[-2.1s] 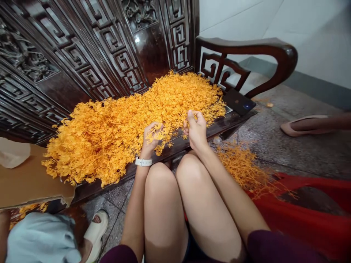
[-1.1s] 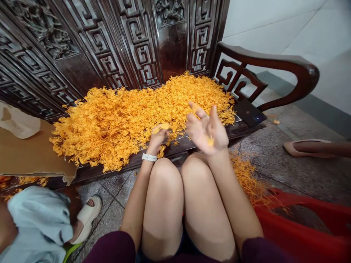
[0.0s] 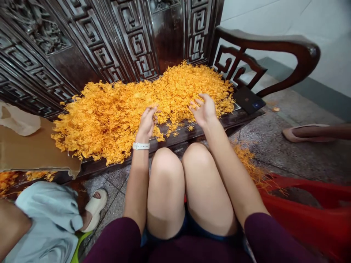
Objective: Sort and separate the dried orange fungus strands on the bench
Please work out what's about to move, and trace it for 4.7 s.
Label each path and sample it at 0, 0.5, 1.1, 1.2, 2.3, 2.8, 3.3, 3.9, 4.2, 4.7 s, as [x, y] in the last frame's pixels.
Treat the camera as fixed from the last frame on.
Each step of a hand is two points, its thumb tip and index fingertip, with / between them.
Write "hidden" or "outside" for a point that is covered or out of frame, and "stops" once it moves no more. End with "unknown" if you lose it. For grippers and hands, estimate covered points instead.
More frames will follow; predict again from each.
orange sprig with tufted tips: hidden hidden [177, 89] [181, 80] [151, 70] [117, 67] [141, 62] [161, 65] [159, 67] [153, 71]
right hand: [200, 88]/[194, 91] [187, 124]/[189, 125] [173, 76]/[177, 84] [176, 75]/[183, 82] [149, 79]/[157, 83] [132, 98]/[133, 106] [166, 73]/[169, 73] [164, 72]/[169, 75] [161, 75]/[167, 75] [153, 81]/[163, 85]

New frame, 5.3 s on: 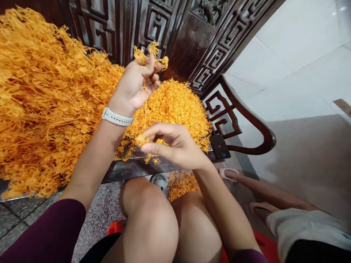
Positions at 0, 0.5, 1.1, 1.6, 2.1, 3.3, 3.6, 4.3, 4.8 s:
orange sprig with tufted tips: [150, 60] [165, 65] [167, 101] hidden hidden hidden hidden hidden hidden
long branching orange strand: hidden hidden hidden hidden hidden [179, 117] [177, 124] [171, 131] [169, 130]
left hand: [163, 60]/[155, 64] [177, 68]/[166, 73] [170, 101]/[168, 98] [153, 91]/[154, 88] unknown
right hand: [146, 148]/[142, 139] [189, 98]/[187, 101] [166, 107]/[166, 116] [133, 144]/[139, 154] [179, 107]/[168, 115] [202, 115]/[194, 119] [223, 110]/[215, 114] [211, 103]/[209, 98] [198, 110]/[212, 97]

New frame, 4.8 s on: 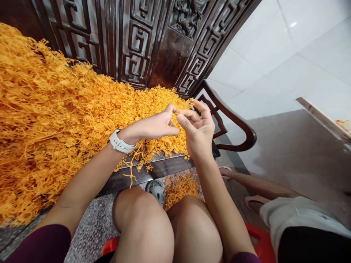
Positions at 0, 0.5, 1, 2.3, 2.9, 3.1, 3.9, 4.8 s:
long branching orange strand: [156, 135] [152, 136] [129, 140] [212, 118] [203, 102] [191, 93] [206, 105] [209, 99]
left hand: [177, 134]/[178, 118] [174, 125]/[179, 115] [137, 74]/[155, 78] [187, 111]/[184, 103] [183, 94]/[171, 108] [179, 91]/[164, 106] [179, 106]/[166, 116] [183, 89]/[173, 113]
right hand: [180, 115]/[192, 102] [187, 113]/[189, 112] [209, 106]/[194, 108] [187, 111]/[185, 116] [199, 100]/[187, 115] [185, 102]/[183, 117] [170, 116]/[180, 126] [184, 108]/[183, 125]

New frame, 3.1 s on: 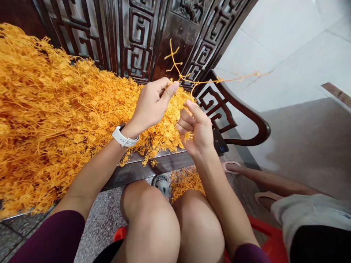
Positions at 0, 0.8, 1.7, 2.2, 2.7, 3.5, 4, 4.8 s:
long branching orange strand: [196, 83] [214, 96] [216, 88] [204, 96] [213, 93] [193, 92] [204, 95] [215, 96]
left hand: [183, 82]/[167, 100] [183, 99]/[170, 110] [187, 79]/[177, 107] [181, 75]/[167, 98] [151, 83]/[146, 85] [157, 97]/[160, 90] [159, 97]/[159, 76] [193, 114]/[185, 113]
right hand: [189, 93]/[188, 110] [174, 109]/[184, 119] [188, 99]/[188, 119] [172, 108]/[186, 120] [181, 101]/[188, 112] [182, 109]/[183, 114] [187, 109]/[188, 114] [195, 110]/[197, 119]

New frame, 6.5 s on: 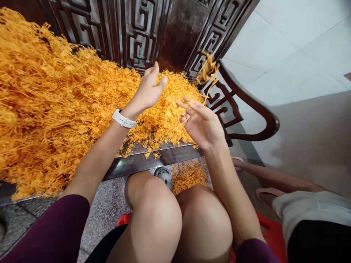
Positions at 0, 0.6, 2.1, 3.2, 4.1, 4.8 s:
long branching orange strand: [207, 86] [195, 76] [181, 74] [171, 48] [113, 13] [163, 57]
left hand: [175, 73]/[173, 73] [187, 92]/[176, 98] [197, 85]/[178, 107] [176, 67]/[174, 82] [133, 23]/[139, 56] [188, 75]/[183, 89]
right hand: [188, 101]/[186, 102] [194, 97]/[189, 105] [188, 105]/[190, 113] [182, 99]/[178, 103] [144, 167]/[136, 165] [191, 92]/[186, 103]

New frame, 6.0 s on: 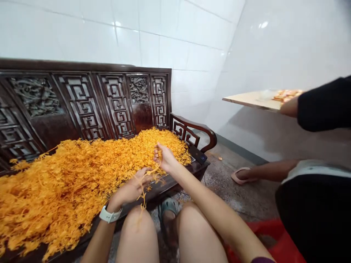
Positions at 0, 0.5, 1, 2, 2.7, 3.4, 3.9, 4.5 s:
long branching orange strand: [145, 186] [163, 194] [159, 197] [153, 185] [128, 204] [129, 192] hidden hidden
left hand: [151, 182]/[158, 179] [165, 160]/[162, 150] [165, 172]/[156, 167] [146, 160]/[147, 167] [128, 158]/[132, 165] [118, 149]/[112, 142] [155, 157]/[148, 160] [151, 154]/[150, 157]
right hand: [157, 142]/[156, 146] [173, 148]/[159, 150] [161, 160]/[160, 166] [154, 163]/[156, 171] [177, 193]/[176, 213] [159, 162]/[161, 161] [157, 166]/[158, 162] [151, 177]/[156, 184]

